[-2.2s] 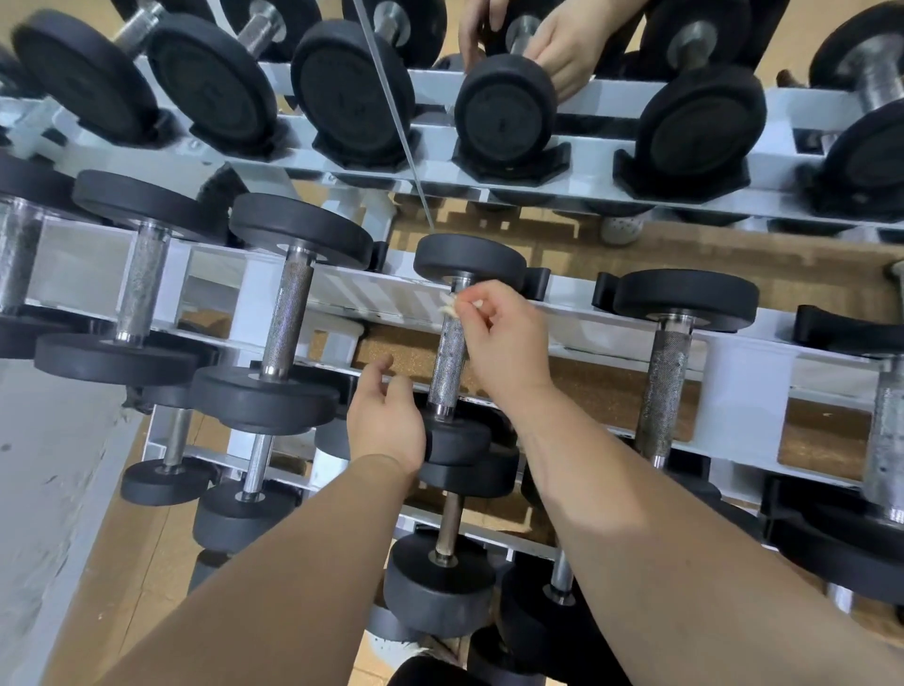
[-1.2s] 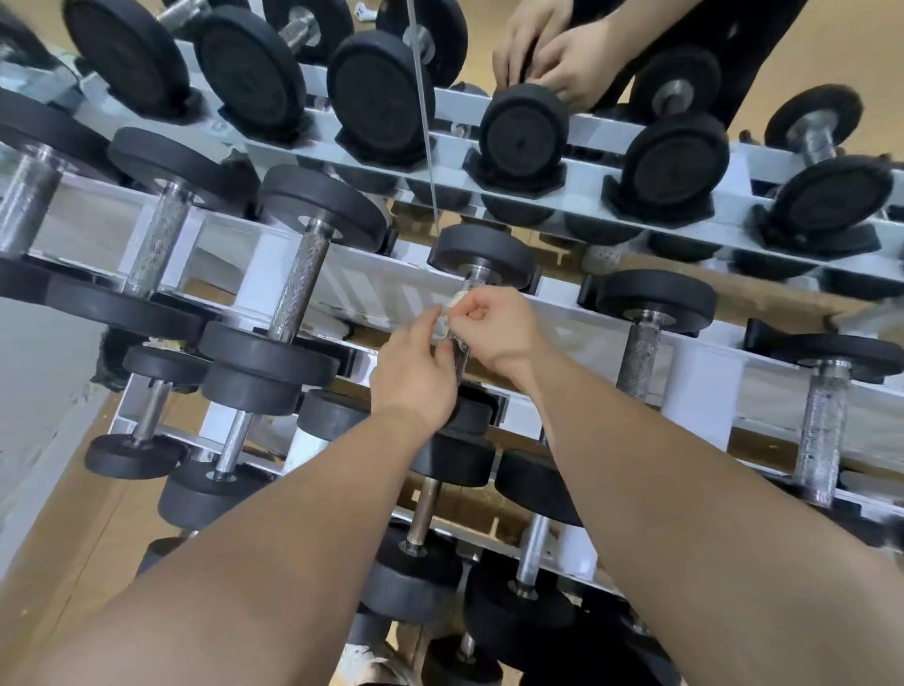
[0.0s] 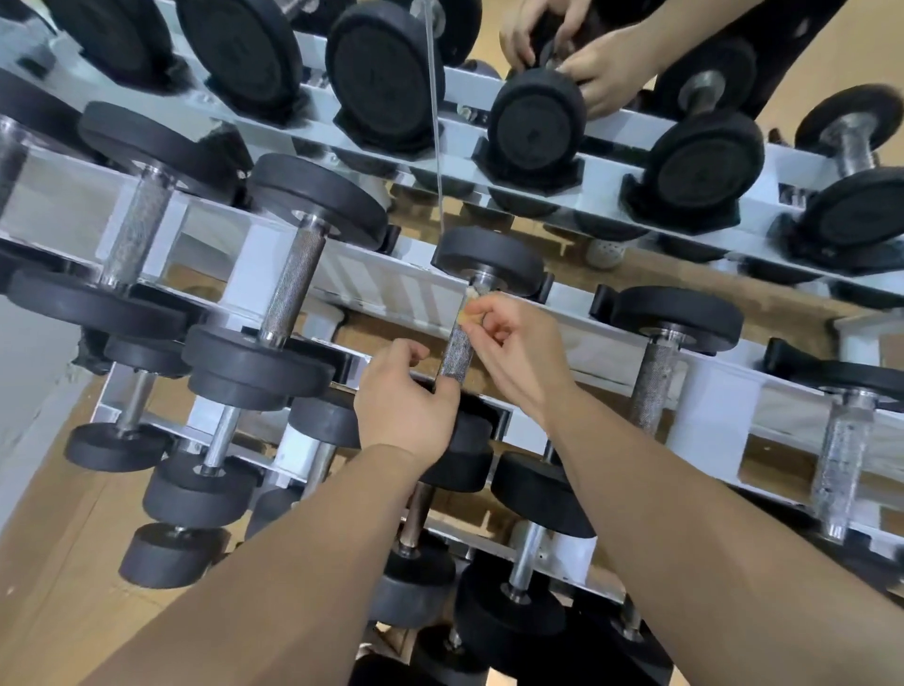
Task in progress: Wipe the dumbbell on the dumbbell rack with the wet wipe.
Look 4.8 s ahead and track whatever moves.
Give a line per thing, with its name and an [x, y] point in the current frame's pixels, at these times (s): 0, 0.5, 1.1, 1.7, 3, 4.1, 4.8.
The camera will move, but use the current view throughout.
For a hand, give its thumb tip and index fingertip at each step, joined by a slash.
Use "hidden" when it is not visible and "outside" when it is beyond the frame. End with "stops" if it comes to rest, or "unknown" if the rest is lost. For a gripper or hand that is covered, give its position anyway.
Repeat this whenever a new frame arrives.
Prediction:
small crumpled wet wipe: [465, 315] [451, 341] [305, 439] [101, 507] [276, 274] [277, 252] [254, 305]
left hand: [444, 372]/[429, 356] [442, 374]/[430, 359] [219, 443]/[223, 441] [5, 524]/outside [236, 306]/[243, 300] [226, 307]/[249, 319] [227, 310]/[247, 312]
right hand: [468, 326]/[465, 325] [457, 356]/[444, 353] [310, 440]/[303, 466] [99, 505]/[91, 518] [276, 284]/[276, 291] [283, 255]/[286, 277] [267, 314]/[259, 311]

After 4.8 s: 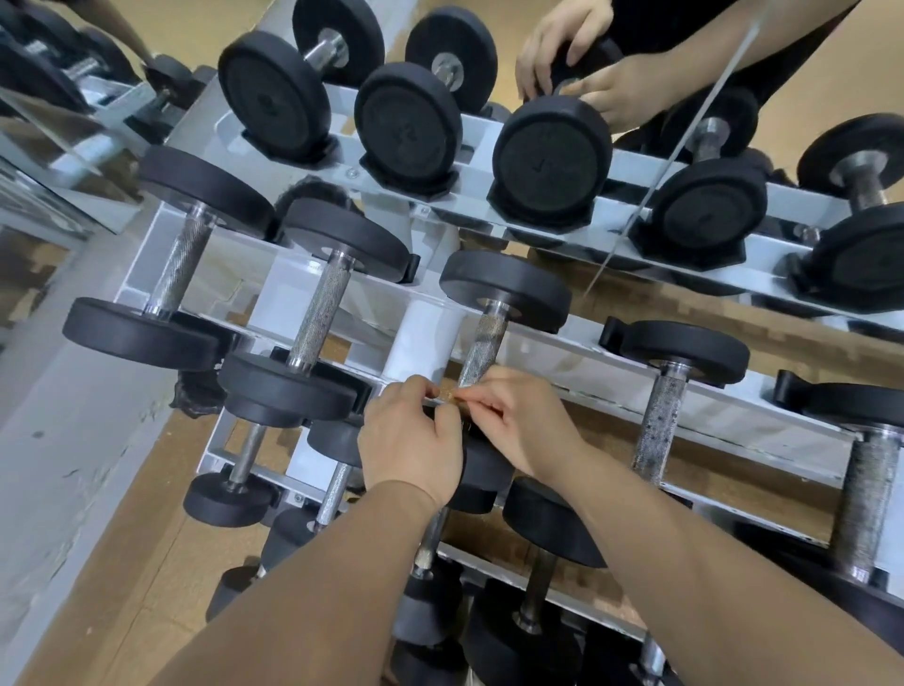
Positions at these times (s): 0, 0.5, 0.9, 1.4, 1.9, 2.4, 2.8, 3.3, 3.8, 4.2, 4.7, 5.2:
small crumpled wet wipe: [449, 393] [453, 398] [460, 385] [465, 385] [468, 383] [467, 400] [474, 386] [475, 388] [483, 347] [474, 344] [457, 367] [444, 397]
left hand: [437, 403]/[439, 398] [438, 402]/[437, 388] [435, 402]/[436, 390] [424, 399]/[436, 396] [409, 398]/[425, 397] [406, 398]/[422, 394] [405, 398]/[421, 394] [417, 404]/[427, 395] [431, 397]/[426, 375] [433, 396]/[420, 371] [385, 391]/[392, 398] [380, 386]/[396, 395]
right hand: [465, 404]/[452, 398] [462, 401]/[454, 403] [471, 387]/[463, 379] [473, 391]/[464, 383] [474, 380]/[475, 379] [467, 394]/[476, 399] [474, 381]/[478, 398] [474, 384]/[481, 396] [488, 343]/[488, 344] [479, 345]/[480, 340] [465, 372]/[460, 377] [448, 400]/[453, 401]

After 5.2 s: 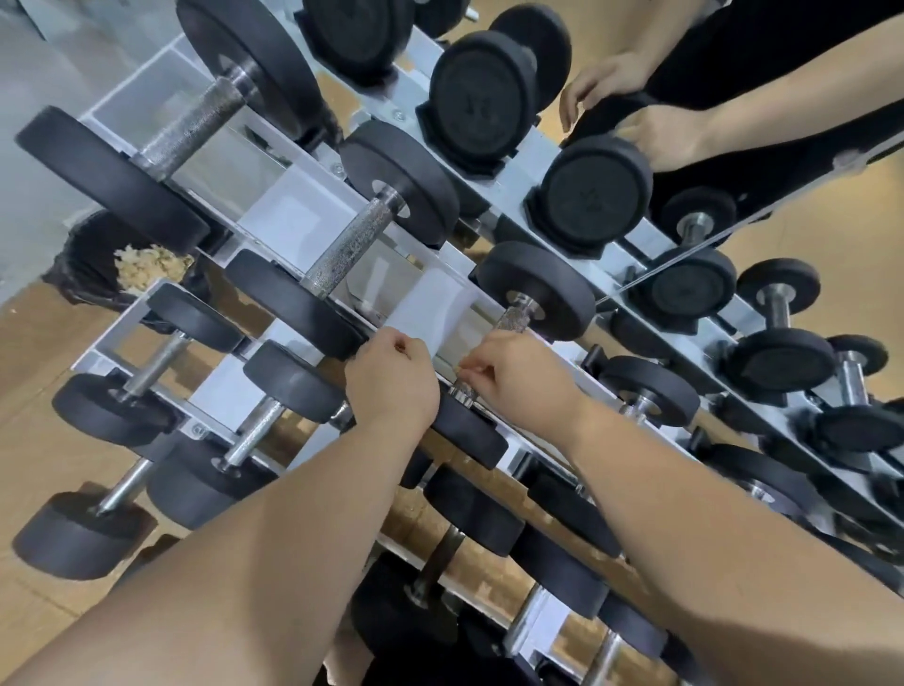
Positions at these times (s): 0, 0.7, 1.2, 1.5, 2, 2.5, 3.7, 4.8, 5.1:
small crumpled wet wipe: [460, 371] [493, 320] [496, 328] [492, 333] [504, 316] [491, 340] [500, 337] [224, 346] [73, 401]
left hand: [401, 341]/[413, 355] [445, 358]/[428, 332] [444, 361]/[437, 339] [444, 361]/[439, 343] [445, 352]/[442, 338] [425, 356]/[443, 344] [430, 355]/[441, 349] [101, 317]/[137, 289] outside
right hand: [465, 375]/[466, 376] [501, 311]/[503, 328] [498, 328]/[492, 323] [495, 329]/[489, 328] [510, 313]/[504, 309] [497, 340]/[490, 341] [505, 334]/[508, 346] [241, 337]/[249, 363] [98, 395]/[100, 423]

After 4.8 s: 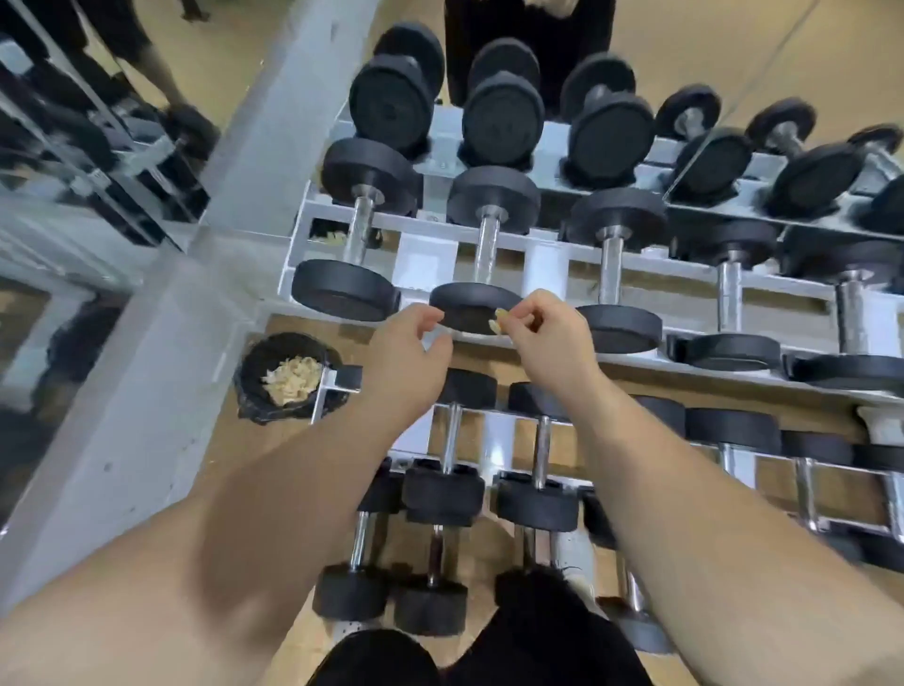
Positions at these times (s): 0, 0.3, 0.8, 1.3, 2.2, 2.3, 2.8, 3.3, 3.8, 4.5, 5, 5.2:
small crumpled wet wipe: [496, 324] [462, 374] [514, 299] [501, 245] [486, 243] [481, 227] [470, 254] [471, 248] [481, 224] [477, 262] [479, 245] [480, 247]
left hand: [442, 332]/[441, 315] [392, 360]/[389, 336] [457, 301]/[444, 282] [484, 252]/[464, 267] [480, 255]/[475, 261] [479, 256]/[476, 264] [477, 257]/[469, 254] [480, 250]/[469, 256] [480, 248]/[466, 249] [480, 251]/[454, 240] [479, 270]/[448, 264] [477, 271]/[447, 261]
right hand: [504, 313]/[514, 326] [475, 363]/[481, 377] [523, 285]/[528, 299] [504, 239]/[502, 240] [489, 246]/[479, 238] [489, 232]/[476, 223] [478, 259]/[471, 252] [481, 249]/[472, 249] [484, 224]/[478, 221] [487, 261]/[474, 258] [482, 251]/[476, 236] [479, 249]/[477, 245]

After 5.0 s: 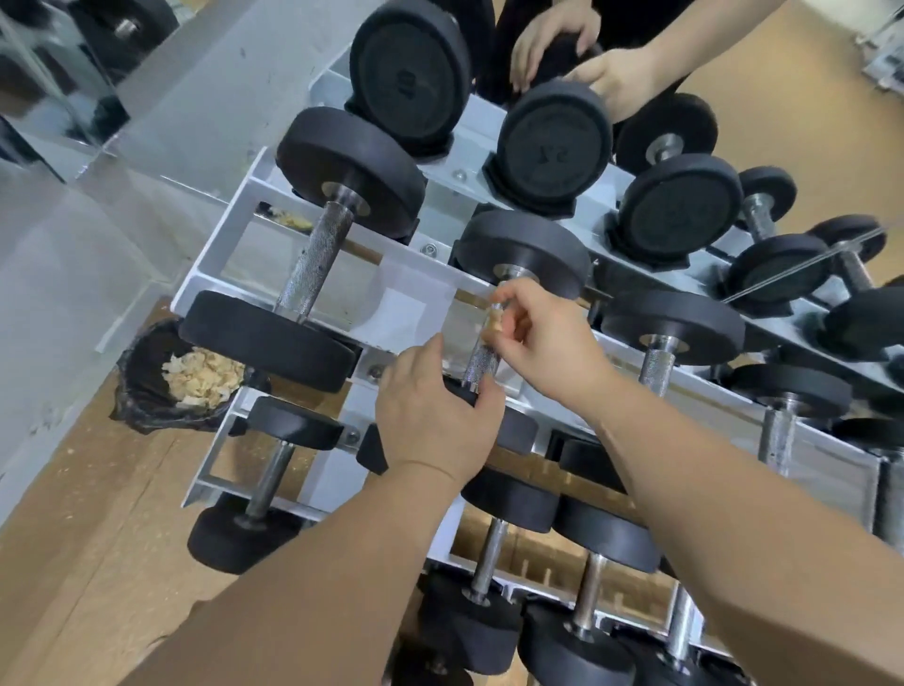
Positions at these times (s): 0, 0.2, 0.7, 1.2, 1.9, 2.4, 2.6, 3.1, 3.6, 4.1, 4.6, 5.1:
small crumpled wet wipe: [492, 324] [492, 326] [475, 341] [469, 350] [495, 303] [509, 315] [499, 334] [503, 332] [507, 318] [497, 331] [479, 350] [265, 277]
left hand: [486, 372]/[440, 337] [483, 374]/[440, 334] [482, 375]/[446, 343] [480, 375]/[448, 341] [481, 377]/[442, 339] [451, 371]/[440, 338] [438, 370]/[435, 338] [429, 370]/[439, 340] [427, 369]/[440, 341] [429, 367]/[439, 339] [476, 367]/[450, 332] [253, 285]/[251, 298]
right hand: [493, 334]/[491, 311] [489, 329]/[487, 321] [489, 345]/[486, 353] [480, 357]/[474, 357] [497, 305]/[490, 300] [512, 319]/[509, 321] [506, 330]/[504, 337] [508, 327]/[512, 338] [514, 314]/[515, 325] [508, 318]/[502, 328] [489, 342]/[490, 350] [288, 285]/[277, 299]

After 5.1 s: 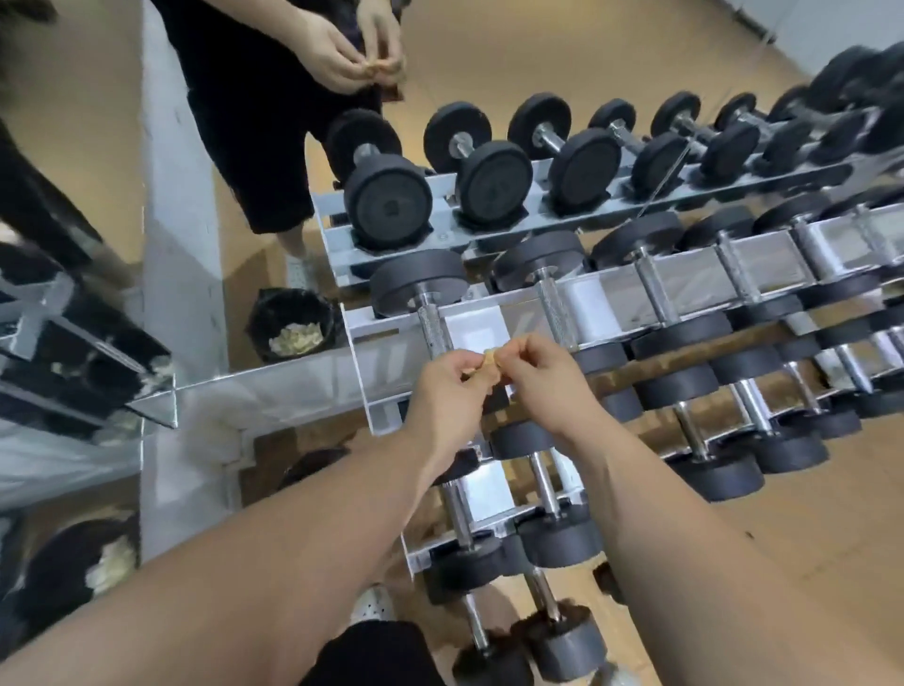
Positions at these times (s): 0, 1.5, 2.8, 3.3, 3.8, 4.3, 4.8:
small crumpled wet wipe: [490, 358] [450, 342] [429, 340] [434, 359] [425, 332] [427, 319] [420, 329]
left hand: [490, 365]/[499, 370] [407, 354]/[416, 360] [407, 373]/[418, 375] stops
right hand: [500, 354]/[500, 364] [464, 345]/[460, 341] [435, 345]/[442, 346] [438, 359]/[443, 356] [433, 330]/[423, 326] [439, 322]/[430, 321] [425, 320]/[419, 321]

